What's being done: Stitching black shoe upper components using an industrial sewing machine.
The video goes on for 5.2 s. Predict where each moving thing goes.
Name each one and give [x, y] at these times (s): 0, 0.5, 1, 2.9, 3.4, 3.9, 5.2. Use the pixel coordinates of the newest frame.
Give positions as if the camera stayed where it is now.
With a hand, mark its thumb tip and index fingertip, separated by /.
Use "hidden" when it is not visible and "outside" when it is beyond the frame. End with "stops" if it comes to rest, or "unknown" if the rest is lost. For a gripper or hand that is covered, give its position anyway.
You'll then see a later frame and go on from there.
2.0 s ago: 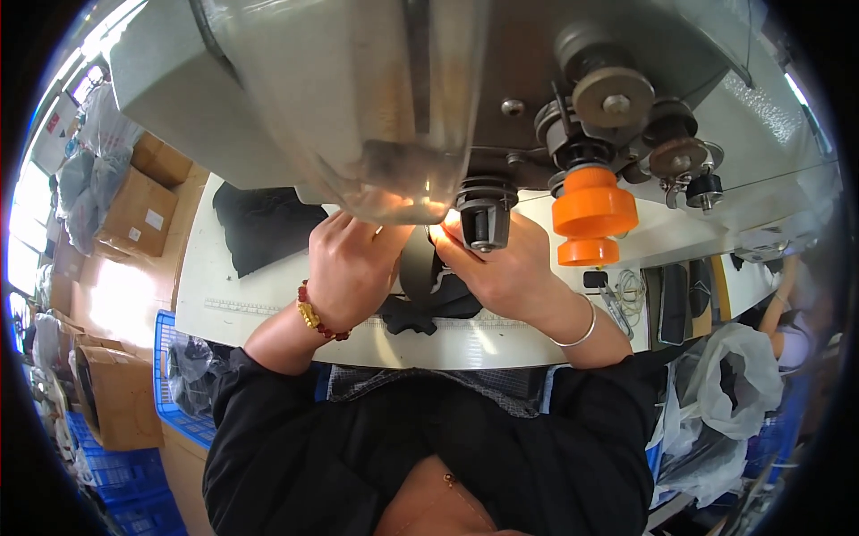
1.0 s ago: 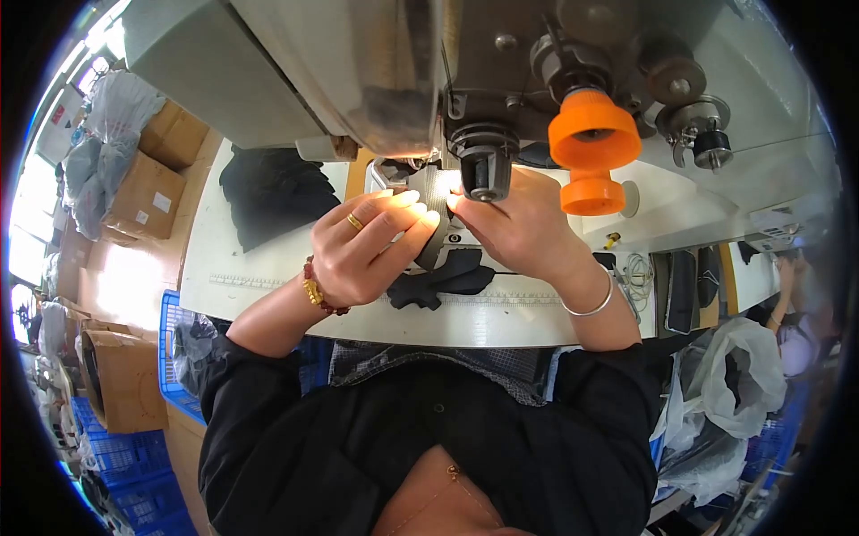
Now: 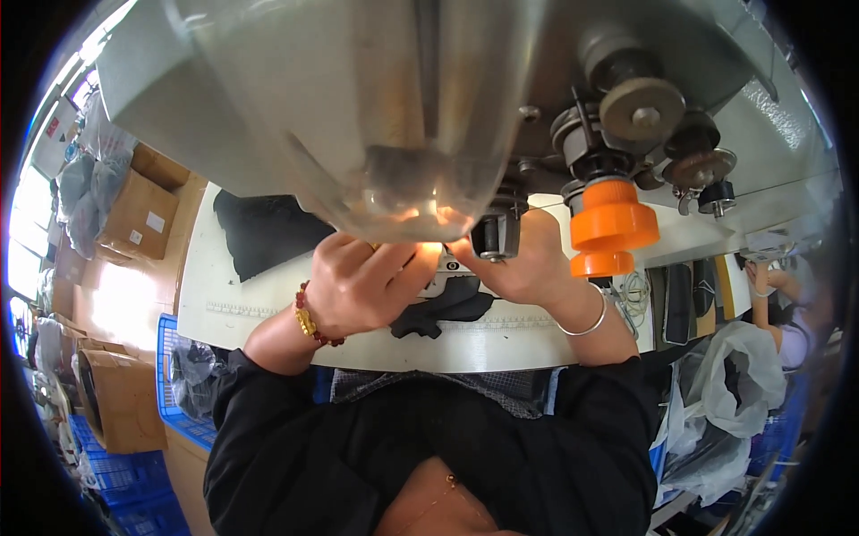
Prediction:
black stitched shoe upper panel: [427, 230] [421, 220] [416, 210] [294, 236] [284, 250] [284, 250] hidden
black curved cut-out shoe panel: [440, 310] [440, 310] [440, 310] [440, 310] [440, 310] [418, 299] [390, 311]
left hand: [409, 262]/[421, 252] [409, 241]/[415, 230] [401, 235]/[408, 224] [261, 252]/[259, 250] [365, 314]/[369, 297] [370, 314]/[377, 305] [356, 322]/[368, 315]
right hand: [452, 251]/[451, 225] [454, 239]/[458, 225] [472, 236]/[449, 220] outside outside outside [516, 233]/[519, 229]

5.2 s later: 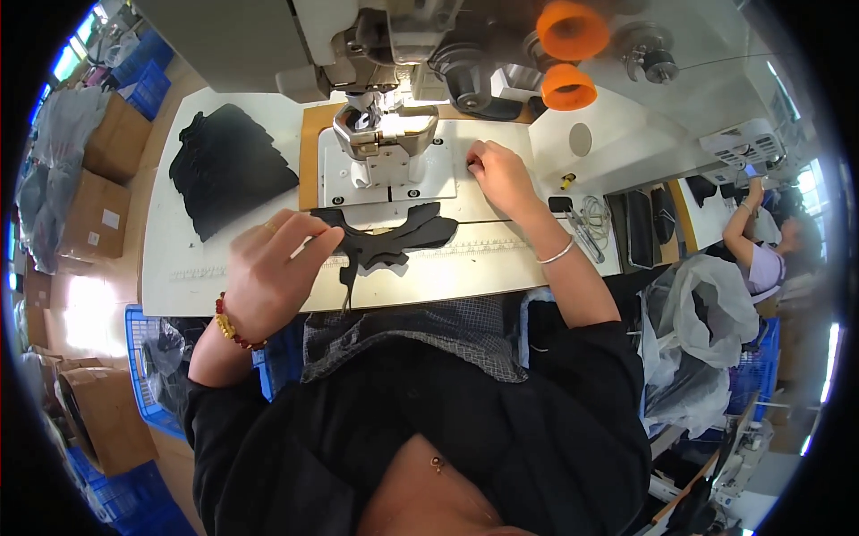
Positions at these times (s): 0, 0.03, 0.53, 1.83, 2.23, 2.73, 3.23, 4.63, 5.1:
black curved cut-out shoe panel: [354, 245] [351, 248] [233, 345] [400, 229] [399, 230] [400, 221] [402, 217] [407, 160] [416, 158]
stack of small black oval pieces: [501, 110] [501, 110] [501, 110] [476, 147] [477, 156] [474, 161] [474, 162] hidden hidden
left hand: [323, 248]/[335, 236] [318, 252]/[328, 241] [232, 315]/[229, 302] [370, 227]/[392, 212] [368, 228]/[387, 210] [368, 220]/[386, 203] [368, 217]/[388, 200] [364, 163]/[374, 148] [369, 168]/[381, 151]
right hand: [472, 165]/[474, 161] [471, 165]/[474, 161] [449, 186]/[451, 185] [480, 168]/[487, 139] [477, 175]/[494, 152] [479, 169]/[486, 147] [488, 166]/[486, 160] [430, 160]/[446, 129] [446, 171]/[445, 128]

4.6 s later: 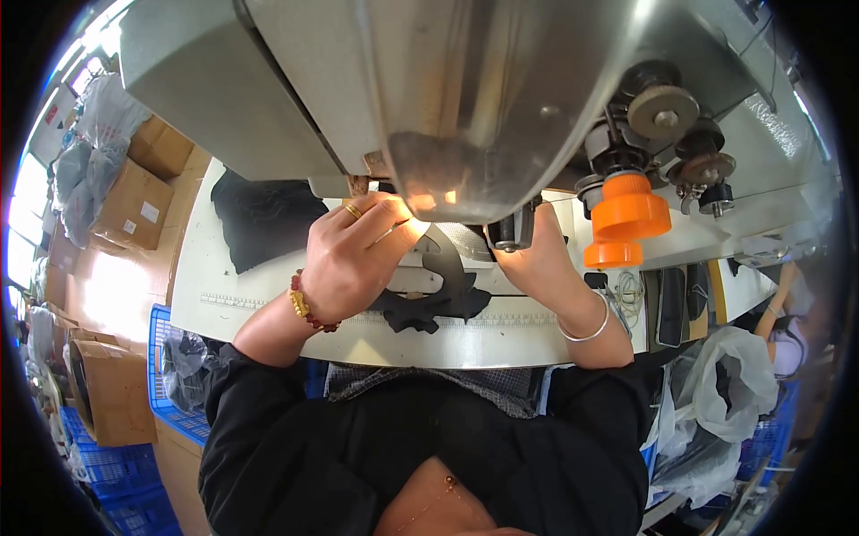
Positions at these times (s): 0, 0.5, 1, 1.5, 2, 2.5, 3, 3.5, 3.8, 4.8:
black curved cut-out shoe panel: [444, 257] [454, 254] [455, 253] [477, 254] [457, 257] [440, 274] [457, 281] [443, 271] [399, 249] [426, 252]
small black oval shoe piece: [468, 241] [470, 233] [471, 233] [473, 240] [476, 247] [452, 245] [458, 252] [452, 243] [447, 248] hidden
left hand: [403, 240]/[414, 228] [408, 244]/[421, 231] [406, 240]/[414, 231] [423, 258]/[437, 239] [414, 242]/[414, 236] [397, 238]/[409, 217] [401, 265]/[418, 243] [398, 233]/[413, 219] [390, 231]/[405, 207] [396, 238]/[409, 220]
right hand: [470, 240]/[490, 211] [486, 248]/[489, 204] [482, 243]/[489, 220] [495, 227]/[517, 228] [485, 256]/[482, 237] [461, 246]/[463, 251] [482, 271]/[474, 265] [466, 270]/[439, 225] [460, 262]/[458, 244] [454, 251]/[450, 235]

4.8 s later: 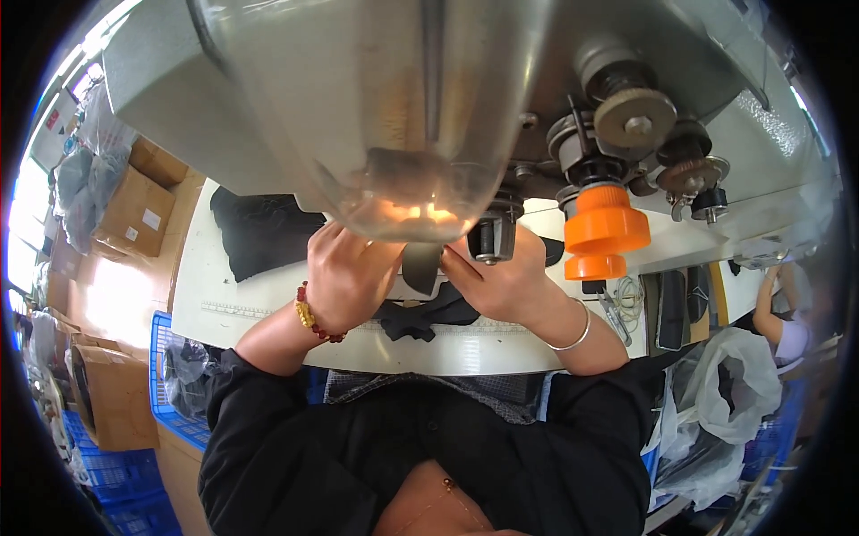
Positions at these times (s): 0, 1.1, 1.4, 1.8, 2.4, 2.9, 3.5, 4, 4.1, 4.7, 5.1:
black curved cut-out shoe panel: [420, 261] [433, 247] [424, 241] [421, 244] [401, 223] [405, 217] [389, 216] [307, 176] [278, 190] [270, 271] [270, 271]
left hand: [391, 247]/[403, 230] [408, 275]/[425, 256] [410, 276]/[424, 257] [406, 255]/[410, 245] [396, 233]/[396, 227] [403, 227]/[401, 221] [380, 198]/[378, 187] [307, 156]/[310, 154] [266, 185]/[269, 186] [274, 257]/[269, 246] [365, 316]/[368, 306]
right hand: [449, 259]/[444, 243] [462, 249]/[450, 238] [455, 246]/[450, 248] [459, 245]/[449, 239] [469, 243]/[439, 225] [466, 236]/[446, 219] [536, 249]/[544, 237] [533, 263]/[535, 236] [536, 264]/[537, 237] [535, 255]/[538, 238] [508, 250]/[498, 238]

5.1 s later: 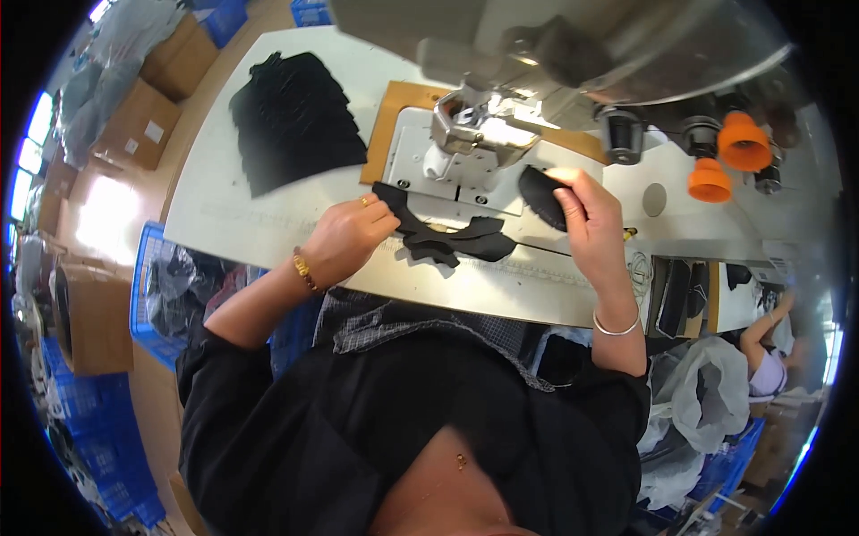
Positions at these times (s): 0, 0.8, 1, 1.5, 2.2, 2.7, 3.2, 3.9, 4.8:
black curved cut-out shoe panel: [432, 237] [477, 190] [477, 188] [482, 182] [481, 179] [513, 200] [494, 200] [480, 212] [465, 197]
small black oval shoe piece: [544, 197] [511, 171] [513, 177] [516, 170] [512, 165] [511, 172] [510, 179] [508, 184] [498, 171]
left hand: [385, 235]/[391, 224] [449, 163]/[474, 143] [453, 165]/[475, 143] [452, 163]/[474, 144] [456, 163]/[472, 146] [477, 179]/[494, 158] [455, 166]/[468, 159] [451, 174]/[471, 161] [447, 145]/[460, 140]
right hand: [556, 190]/[550, 176] [524, 172]/[530, 155] [522, 178]/[530, 158] [528, 169]/[538, 162] [545, 179]/[561, 186] [552, 173]/[569, 185] [521, 195]/[513, 176] [527, 199]/[525, 193] [506, 202]/[510, 176]

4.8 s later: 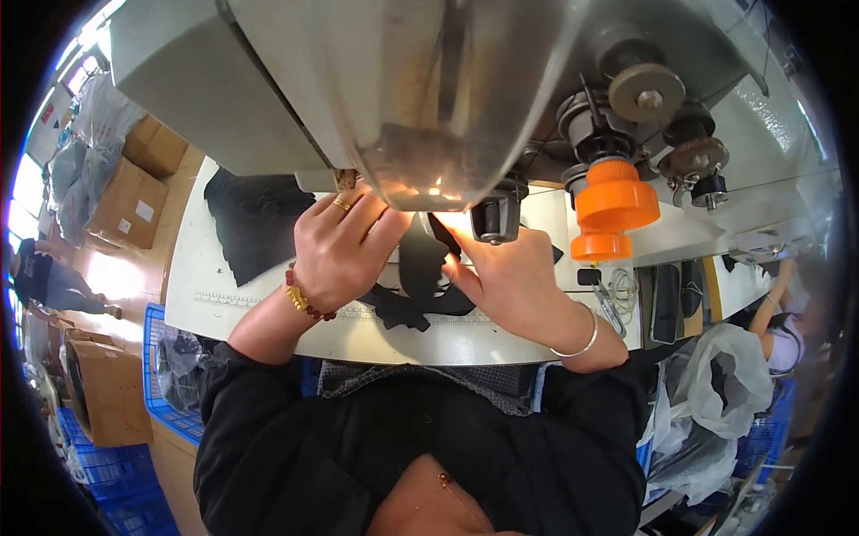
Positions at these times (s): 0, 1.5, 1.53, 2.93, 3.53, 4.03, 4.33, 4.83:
black curved cut-out shoe panel: [421, 261] [427, 239] [429, 240] [416, 207] [415, 205] [429, 201] [404, 180] [382, 166]
left hand: [387, 223]/[395, 218] [397, 245]/[414, 226] [400, 248]/[419, 230] [395, 215]/[401, 214] [398, 221]/[395, 212] [410, 219]/[402, 210] [397, 162]/[402, 153] [384, 127]/[377, 126]
right hand: [457, 262]/[454, 237] [457, 232]/[459, 220] [457, 231]/[460, 219] [468, 233]/[443, 214] [464, 230]/[445, 208] [461, 224]/[453, 206] [530, 236]/[535, 228] [520, 248]/[532, 218]

